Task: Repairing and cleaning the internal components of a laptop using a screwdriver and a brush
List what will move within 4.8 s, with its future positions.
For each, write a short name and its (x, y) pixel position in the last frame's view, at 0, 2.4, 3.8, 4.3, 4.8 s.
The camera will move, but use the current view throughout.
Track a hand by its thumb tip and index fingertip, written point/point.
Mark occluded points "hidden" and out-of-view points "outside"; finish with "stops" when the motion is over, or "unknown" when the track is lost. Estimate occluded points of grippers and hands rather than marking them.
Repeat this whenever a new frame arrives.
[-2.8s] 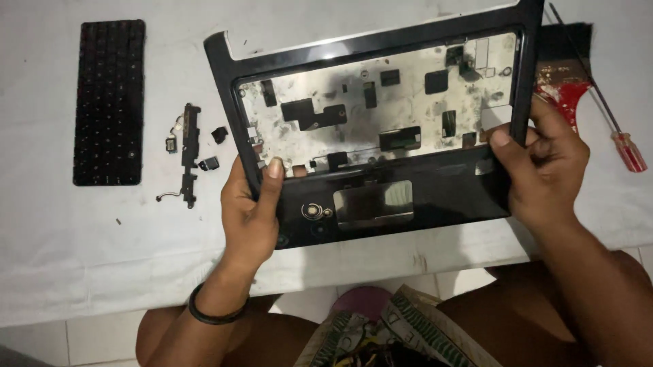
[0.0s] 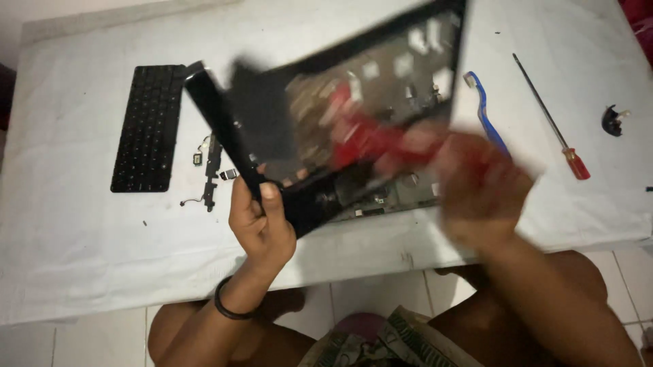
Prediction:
black laptop top case with touchpad: (332, 117) (243, 101) (373, 119) (450, 179) (428, 200)
red-handled paintbrush: (372, 138) (484, 112) hidden hidden (547, 225)
left hand: (266, 187)/(269, 172) (170, 160)/(171, 153) (224, 164)/(236, 155) (280, 188)/(300, 148) (297, 257)/(316, 225)
right hand: (465, 173)/(436, 148) (540, 139)/(521, 124) unknown

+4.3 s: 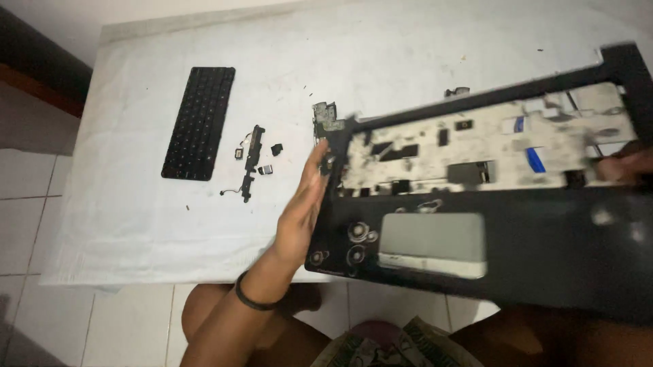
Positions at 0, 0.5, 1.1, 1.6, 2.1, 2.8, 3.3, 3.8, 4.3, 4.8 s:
black laptop top case with touchpad: (480, 183) (456, 204) (413, 144) (383, 141) (350, 131) (322, 125) (313, 122) (438, 152) (451, 159) (416, 152)
red-handled paintbrush: hidden (579, 242) (559, 121) (546, 111) (420, 203) (516, 126) (592, 71) (534, 118) stops
left hand: (316, 180)/(336, 146) (330, 240)/(348, 215) (283, 193)/(315, 203) (263, 197)/(279, 227) (242, 211)/(226, 202) (225, 189)/(205, 179) (194, 186)/(221, 217) (299, 264)/(311, 223) (370, 206)/(354, 193) (329, 178)/(320, 152)

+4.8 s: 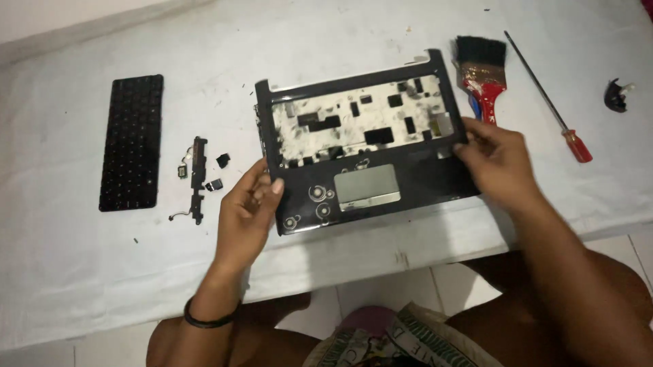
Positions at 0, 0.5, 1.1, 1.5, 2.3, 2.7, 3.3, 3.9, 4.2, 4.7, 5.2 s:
black laptop top case with touchpad: (367, 146) (354, 150) (348, 149) (348, 150) (368, 161) (373, 165) (362, 154) (356, 143) (362, 146) (372, 150) (349, 162)
laptop base with motherboard: hidden hidden hidden hidden (361, 166) (357, 169) (339, 162) (326, 153) (330, 135) (346, 138) (339, 164)
left hand: (278, 189)/(266, 161) (282, 188)/(264, 170) (280, 185)/(263, 164) (274, 155)/(274, 172) (261, 170)/(268, 182) (271, 209)/(268, 173) (265, 163)/(260, 151) (245, 180)/(248, 168) (250, 191)/(224, 159) (256, 199)/(220, 165) (264, 165)/(271, 171)
right hand: (457, 147)/(456, 119) (433, 146)/(438, 127) (427, 144)/(437, 118) (429, 133)/(436, 116) (467, 111)/(448, 118) (454, 109)/(448, 104) (454, 102)/(452, 116) (472, 106)/(463, 94) (478, 118)/(475, 82) (492, 125)/(496, 91) (436, 114)/(442, 139)

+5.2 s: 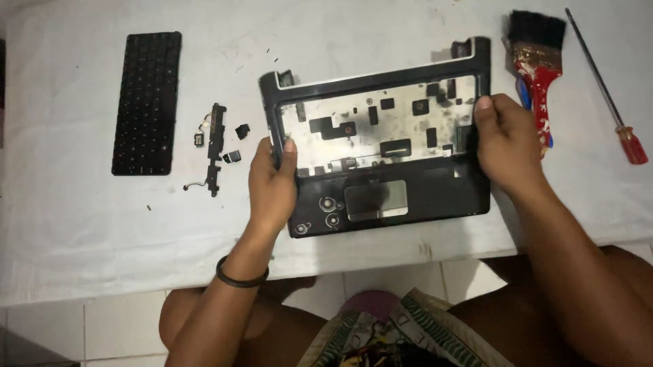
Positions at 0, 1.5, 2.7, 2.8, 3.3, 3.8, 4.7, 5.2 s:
red-handled paintbrush: (537, 75) (537, 75) (566, 77) (562, 80) stops
blue toothbrush: (523, 94) (523, 94) (523, 94) (522, 88) (436, 156) (442, 144) (436, 148) (448, 130)
left hand: (290, 141)/(296, 148) (388, 231)/(377, 156) stops
right hand: (483, 99)/(484, 128) (408, 161)/(409, 104) (531, 108)/(550, 113) (510, 117)/(531, 121) (471, 162)/(455, 150) (475, 158)/(456, 148) (474, 153)/(460, 146) (475, 142)/(466, 133)

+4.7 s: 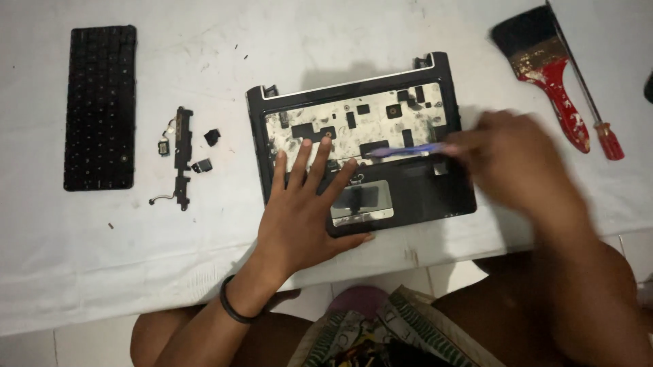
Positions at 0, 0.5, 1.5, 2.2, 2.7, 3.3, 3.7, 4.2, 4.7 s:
blue toothbrush: (423, 150) (434, 132) (435, 132) (479, 116) (501, 123) (496, 108) (404, 162) (394, 151) (366, 159)
left hand: (371, 237)/(356, 158) (371, 236)/(357, 159) (372, 237)/(356, 159) (370, 237)/(357, 158) (372, 237)/(359, 160) (358, 222)/(337, 144) (301, 233)/(261, 141) stops
right hand: (461, 151)/(446, 143) (461, 140)/(452, 131) (470, 134)/(456, 128) (489, 130)/(491, 132) (513, 135)/(506, 136) (504, 121)/(500, 109) (439, 167)/(436, 166) (453, 168)/(429, 152) (420, 160)/(405, 154)

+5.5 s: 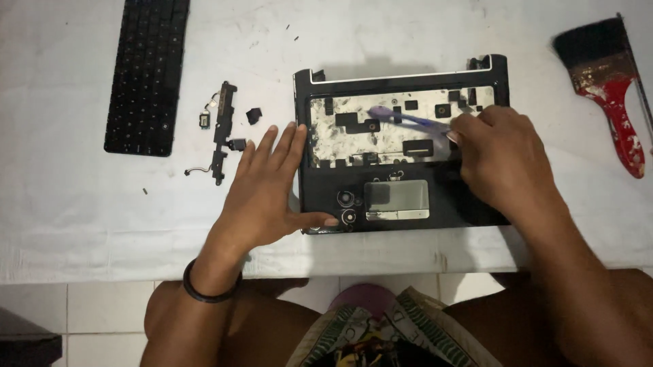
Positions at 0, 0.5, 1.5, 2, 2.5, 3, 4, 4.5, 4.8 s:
blue toothbrush: (420, 123) (410, 119) (373, 172) (458, 154) (408, 165) (470, 155) (496, 166) (518, 159) (512, 153)
right hand: (462, 151)/(446, 146) (447, 148)/(434, 140) (413, 177)/(401, 174) (492, 157)/(482, 153) (448, 172)/(433, 162) (501, 158)/(495, 152) (544, 179)/(530, 170) (568, 173)/(552, 161) (563, 171)/(543, 157)

